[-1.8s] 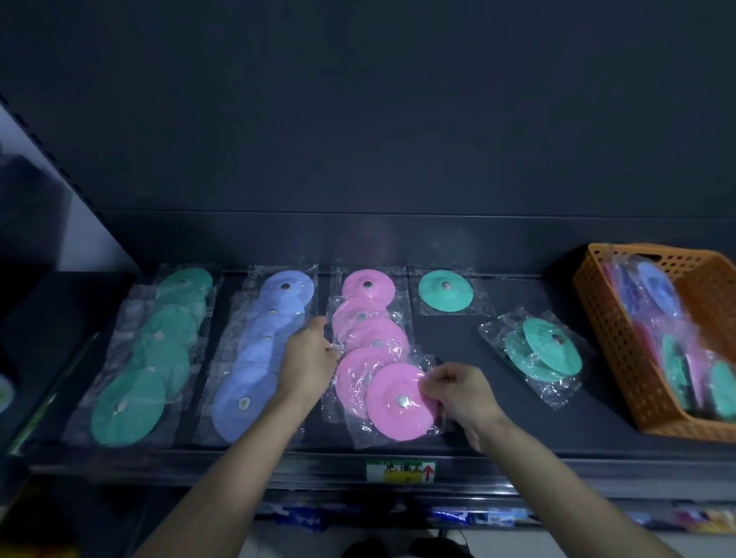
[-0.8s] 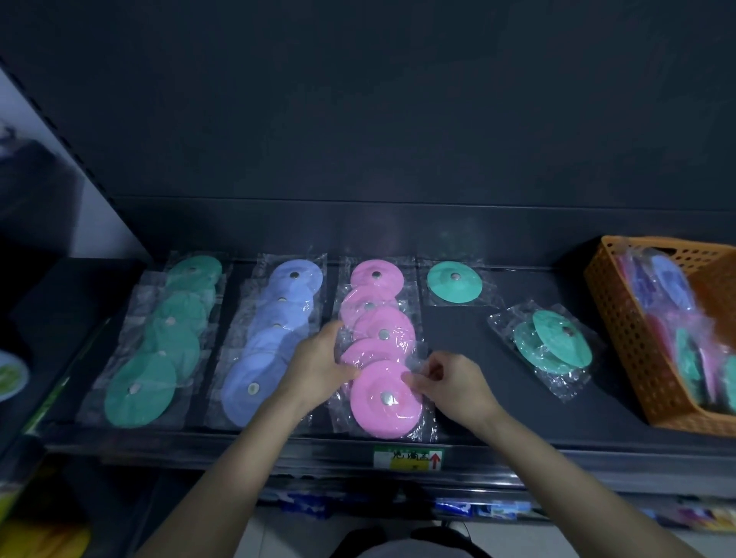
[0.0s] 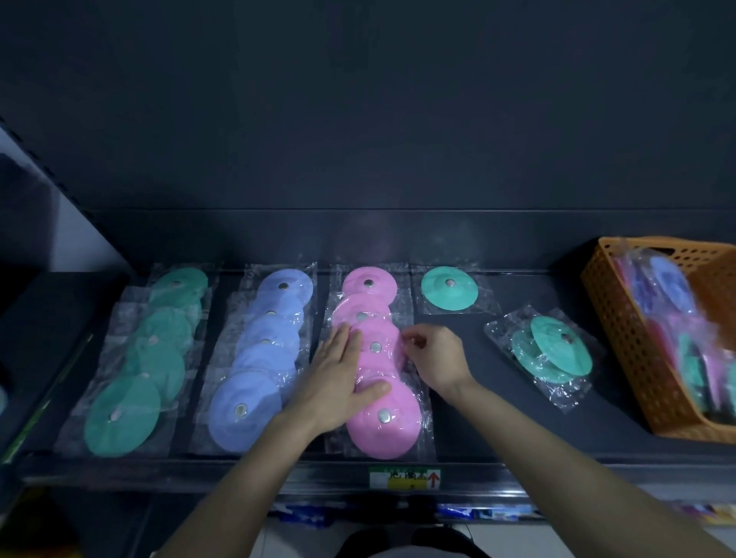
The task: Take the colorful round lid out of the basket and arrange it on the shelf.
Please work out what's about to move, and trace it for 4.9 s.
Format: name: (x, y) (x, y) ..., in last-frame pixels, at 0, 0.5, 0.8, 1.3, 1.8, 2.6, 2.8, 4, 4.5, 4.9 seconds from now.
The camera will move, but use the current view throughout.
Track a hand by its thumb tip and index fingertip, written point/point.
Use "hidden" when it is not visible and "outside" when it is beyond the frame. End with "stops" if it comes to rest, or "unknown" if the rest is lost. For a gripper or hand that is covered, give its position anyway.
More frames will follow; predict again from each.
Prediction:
pink round lid in plastic bag: (370, 377) (366, 369) (364, 368) (356, 370) stops
green round lid in plastic bag: (561, 345) (561, 345) (561, 345) (561, 345) (553, 343) (596, 329) (545, 340) (516, 324) (507, 336) (491, 344)
green round lid in plastic bag: (531, 357) (531, 357) (531, 357) (531, 357) (531, 357) (531, 357) (527, 383) (508, 371) (463, 315) (461, 309)
left hand: (392, 380)/(356, 321) (364, 369)/(340, 330) (348, 355)/(347, 346) (363, 348)/(357, 332) (489, 339)/(480, 313) (514, 388)/(489, 355) (484, 363)/(462, 330) (479, 352)/(481, 347) (433, 300)/(456, 314) (458, 335)/(434, 314)
right hand: (413, 345)/(399, 354) (407, 398)/(423, 384) (400, 403)/(414, 388) (443, 360)/(446, 351) (530, 363)/(548, 326) (598, 328)/(582, 321) (564, 336)/(547, 349) (546, 311)/(555, 321) (537, 351)/(556, 348) (524, 324)/(532, 329)

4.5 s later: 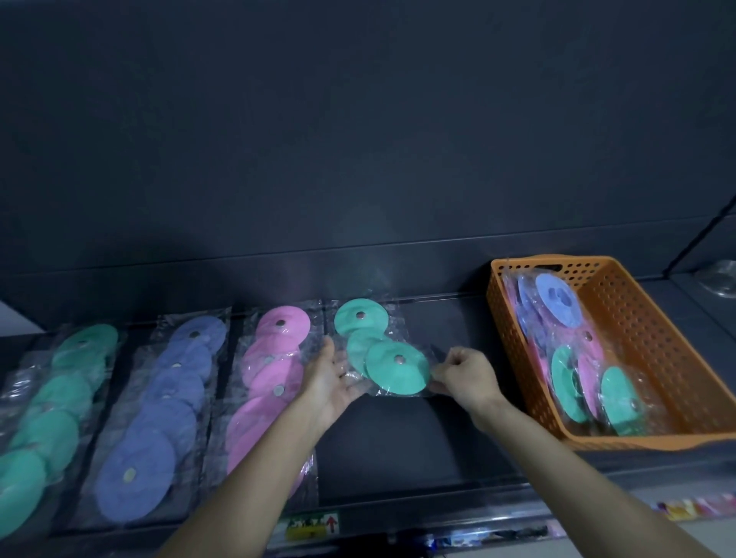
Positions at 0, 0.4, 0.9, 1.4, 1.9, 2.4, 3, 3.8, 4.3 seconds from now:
green round lid in plastic bag: (398, 367) (388, 376) (381, 377) (381, 379) (380, 385) (388, 387) stops
green round lid in plastic bag: (621, 400) (621, 400) (621, 400) (621, 400) (621, 400) (621, 400) (621, 400) (639, 396) (656, 418)
left hand: (333, 336)/(359, 347) (360, 369)/(342, 348) (355, 357)/(343, 340) (335, 346)/(336, 337) (361, 359)/(352, 327) (399, 369)/(400, 340) (554, 353)/(542, 327) (584, 347)/(579, 317) (553, 347)/(571, 319)
right hand: (434, 376)/(446, 373) (420, 352)/(431, 355) (408, 352)/(408, 355) (409, 358)/(411, 356) (403, 361)/(405, 364) (459, 358)/(456, 342) (617, 365)/(603, 341) (627, 408)/(599, 341) (616, 410)/(586, 343)

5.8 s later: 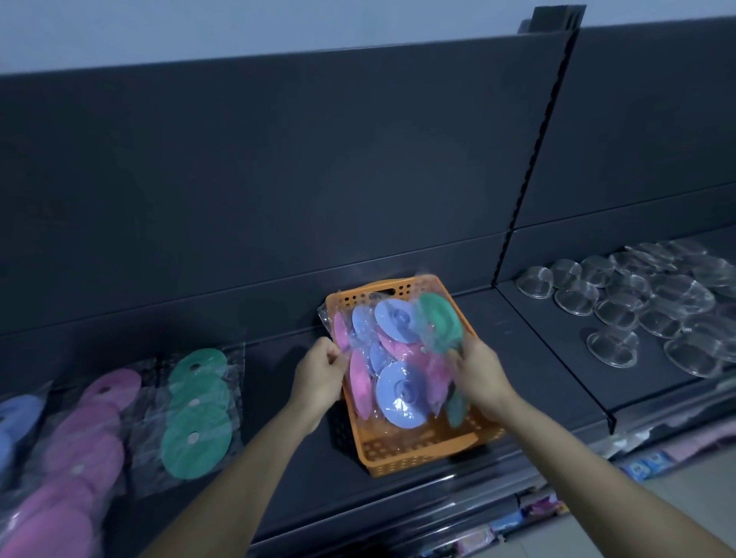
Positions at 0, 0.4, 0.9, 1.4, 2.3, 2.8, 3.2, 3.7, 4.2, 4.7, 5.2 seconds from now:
green round lid in plastic bag: (438, 320) (482, 292) (450, 264) (353, 344) (323, 398) (323, 398) (323, 398) (323, 398) (318, 410) (326, 421) (331, 426)
green round lid in plastic bag: (455, 405) (480, 383) (445, 368) (402, 420) (368, 395) (350, 383) (365, 386) (384, 390) (401, 394) stops
pink round lid in plastic bag: (360, 383) (430, 362) (377, 341) (316, 401) (255, 358) (306, 373) (286, 356) (272, 333) (285, 332) (295, 346) (292, 343)
pink round lid in plastic bag: (437, 380) (467, 348) (427, 325) (379, 394) (374, 383) (328, 385) (313, 381) (292, 362) (297, 364) (301, 378) (306, 371)
left hand: (347, 350)/(336, 367) (412, 333)/(404, 345) (341, 316)/(335, 324) (281, 392)/(281, 391) (221, 365)/(220, 374) (289, 359)/(302, 370) (292, 379)/(280, 366) (261, 366)/(258, 340) (266, 362)/(269, 338) (289, 358)/(274, 326) (310, 384)/(300, 340)
right hand: (454, 350)/(443, 346) (490, 327)/(478, 322) (455, 311)/(450, 319) (384, 369)/(364, 354) (376, 386)/(368, 380) (334, 396)/(329, 385) (360, 421)/(353, 383) (343, 404)/(358, 406) (347, 430)/(323, 400) (340, 427)/(337, 424) (346, 433)/(334, 423)

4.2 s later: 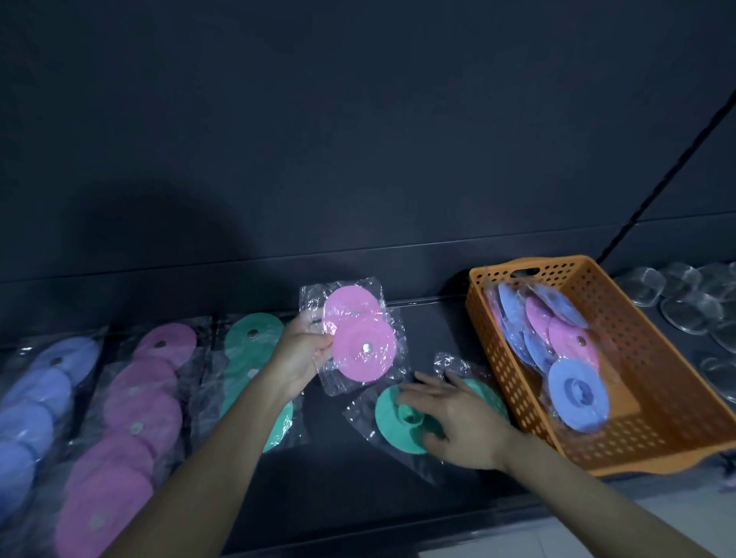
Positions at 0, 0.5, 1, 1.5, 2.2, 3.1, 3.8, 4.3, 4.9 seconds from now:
green round lid in plastic bag: (407, 419) (418, 435) (424, 441) (434, 447) (401, 432) (402, 400) (393, 403) (301, 423) (252, 426)
green round lid in plastic bag: (488, 398) (488, 398) (488, 398) (466, 419) (464, 428) (426, 439) (390, 467) (303, 489) (245, 497)
pink round lid in plastic bag: (351, 308) (361, 327) (355, 321) stops
pink round lid in plastic bag: (363, 347) (369, 365) (371, 356) (363, 356) stops
left hand: (331, 341)/(335, 315) (358, 341)/(343, 303) (375, 370)/(367, 320) (416, 476)/(428, 410) (357, 393)/(359, 406) (371, 401)/(380, 396) (363, 434)/(361, 414) (264, 447)/(265, 434) (214, 435)/(204, 400)
right hand: (420, 433)/(392, 392) (414, 429)/(407, 421) (419, 436)/(403, 420) (455, 430)/(456, 390) (445, 453)/(464, 394) (440, 430)/(433, 441) (432, 427)/(429, 420) (346, 425)/(356, 445) (290, 431)/(306, 457)

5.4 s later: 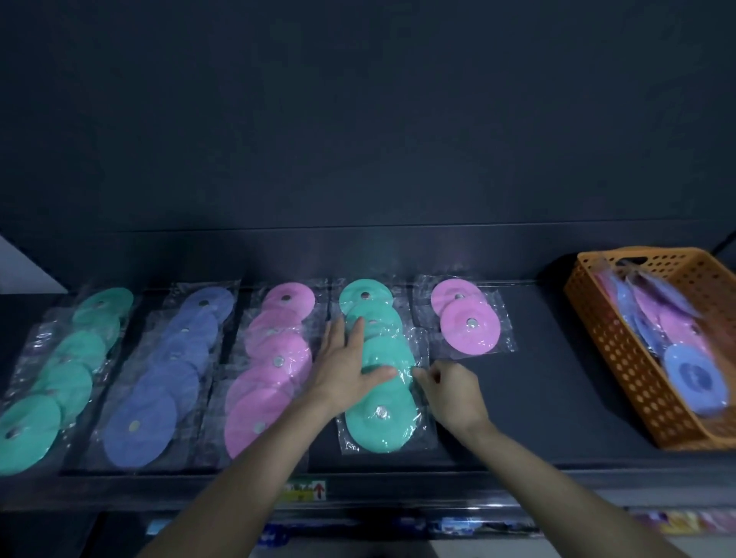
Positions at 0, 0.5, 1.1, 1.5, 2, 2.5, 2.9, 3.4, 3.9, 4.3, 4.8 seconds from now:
pink round lid in plastic bag: (469, 326) (469, 326) (469, 326) (469, 326) (469, 326) (469, 326) (468, 326) (467, 332) (443, 328) stops
pink round lid in plastic bag: hidden hidden hidden hidden hidden hidden hidden hidden (622, 291) (628, 303) (608, 262)
pink round lids in plastic bags: (674, 323) (674, 323) (674, 323) (674, 323) (674, 323) (674, 323) (674, 323) (674, 323) (655, 308) (635, 309) (651, 313)
left hand: (393, 364)/(358, 310) (387, 353)/(368, 314) (394, 320)/(375, 288) (396, 319)/(381, 287) (386, 364)/(388, 323) (426, 337)/(424, 303) (452, 315)/(456, 289) (469, 299)/(461, 282) (629, 290)/(611, 269) (602, 276)/(615, 285) (570, 262)/(587, 267)
right hand: (415, 367)/(428, 388) (392, 432)/(399, 358) (389, 441)/(387, 364) (388, 442)/(386, 367) (413, 436)/(434, 366) (473, 389)/(480, 343) (497, 363)/(477, 321) (531, 346)/(512, 306) (689, 323)/(692, 286) (648, 322)/(670, 284) (707, 322)/(730, 345)

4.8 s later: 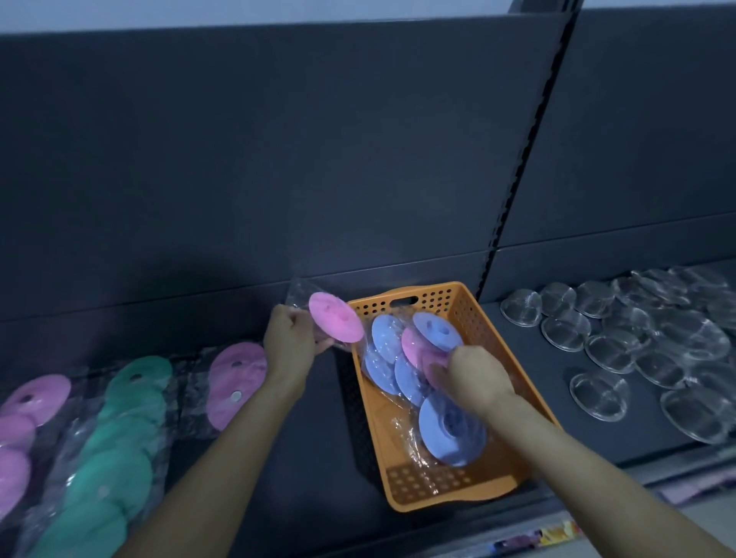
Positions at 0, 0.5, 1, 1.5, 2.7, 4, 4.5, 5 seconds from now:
pink round lid in plastic bag: (336, 318) (343, 307) (346, 311) (296, 337) (272, 415) (237, 422) stops
pink round lids in plastic bags: (422, 351) (420, 344) (425, 317) (336, 337) (314, 405) (275, 441) (287, 466) (284, 474)
left hand: (303, 321)/(311, 327) (323, 320)/(313, 316) (328, 325)/(315, 327) (289, 349)/(271, 352) (299, 411)/(266, 343) (213, 400)/(226, 397) (220, 442)/(215, 430) (212, 447)/(210, 431)
right hand: (444, 361)/(459, 383) (423, 357)/(427, 359) (457, 319)/(463, 334) (347, 347)/(338, 333) (315, 412)/(304, 409) (266, 477)/(255, 443) (278, 484)/(313, 417) (311, 445)/(314, 463)

